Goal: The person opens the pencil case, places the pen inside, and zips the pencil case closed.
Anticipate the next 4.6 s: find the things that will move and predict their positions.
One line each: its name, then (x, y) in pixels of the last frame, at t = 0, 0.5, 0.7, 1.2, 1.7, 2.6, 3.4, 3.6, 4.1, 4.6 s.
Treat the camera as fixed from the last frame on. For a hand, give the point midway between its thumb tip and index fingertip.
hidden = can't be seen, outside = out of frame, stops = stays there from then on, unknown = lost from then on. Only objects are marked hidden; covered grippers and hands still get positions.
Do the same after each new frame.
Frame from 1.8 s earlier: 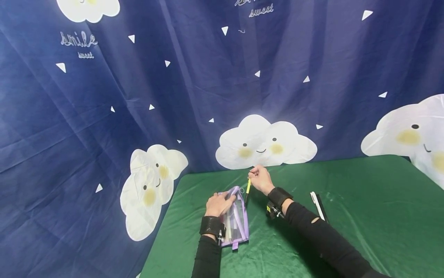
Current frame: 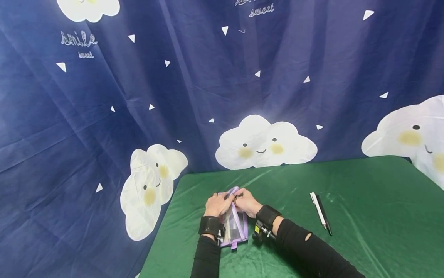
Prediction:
right hand: (234, 202) (230, 207) (230, 211) (227, 214) (228, 215) (234, 208) (250, 187) (260, 179) (286, 171) (303, 179)

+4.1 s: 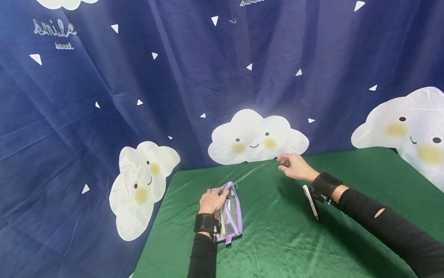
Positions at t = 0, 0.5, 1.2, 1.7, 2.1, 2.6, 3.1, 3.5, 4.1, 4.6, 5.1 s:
white pen: (311, 202) (311, 202) (311, 202) (309, 202) (309, 200) (307, 194) (305, 190) (303, 186) (293, 180) (277, 172) (268, 169)
right hand: (279, 165) (296, 173) (303, 188) (301, 189) (302, 184) (301, 177) (299, 175) (297, 172) (290, 165) (277, 157) (271, 155)

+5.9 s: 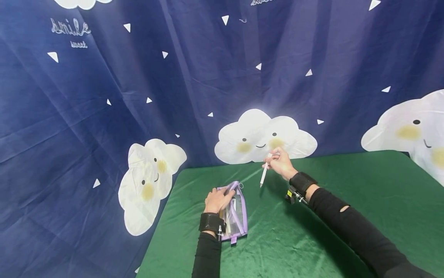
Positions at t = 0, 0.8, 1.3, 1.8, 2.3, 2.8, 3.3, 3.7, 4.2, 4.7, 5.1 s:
white pen: (265, 171) (254, 174) (247, 178) (245, 179) (243, 182) (239, 190) (237, 197) (233, 203) hidden hidden hidden
right hand: (269, 158) (259, 163) (252, 166) (249, 168) (248, 170) (244, 177) (240, 183) (235, 192) (232, 199) (229, 202) (229, 208)

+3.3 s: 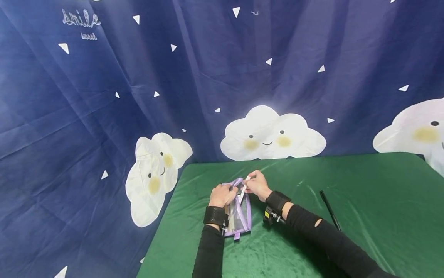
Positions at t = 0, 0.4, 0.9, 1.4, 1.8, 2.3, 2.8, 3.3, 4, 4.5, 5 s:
left hand: (234, 187) (235, 186) (236, 185) (235, 186) (236, 186) (236, 185) (237, 186) (238, 186) (238, 185) (239, 190) (240, 194)
right hand: (246, 180) (241, 189) (237, 196) (234, 199) (234, 205) (236, 215) (239, 219) (240, 220) (240, 206) (254, 187) (270, 164)

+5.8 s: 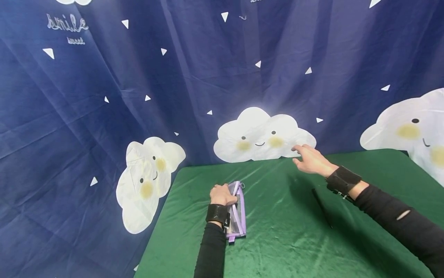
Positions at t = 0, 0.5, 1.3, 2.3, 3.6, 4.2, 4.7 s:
black pen: (322, 208) (322, 208) (322, 208) (319, 205) (307, 191) (293, 182) (278, 176)
right hand: (293, 155) (307, 164) (311, 192) (312, 187) (302, 171) (292, 163) (281, 157)

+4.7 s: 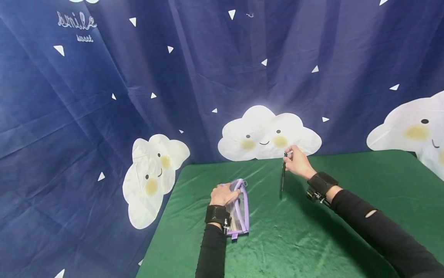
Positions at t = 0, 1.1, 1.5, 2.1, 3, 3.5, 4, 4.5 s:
black pen: (283, 175) (259, 175) (251, 180) (241, 193) (240, 197) (241, 197) hidden hidden
right hand: (286, 156) (265, 159) (256, 165) (245, 178) (244, 192) (242, 197) (241, 200) (241, 211)

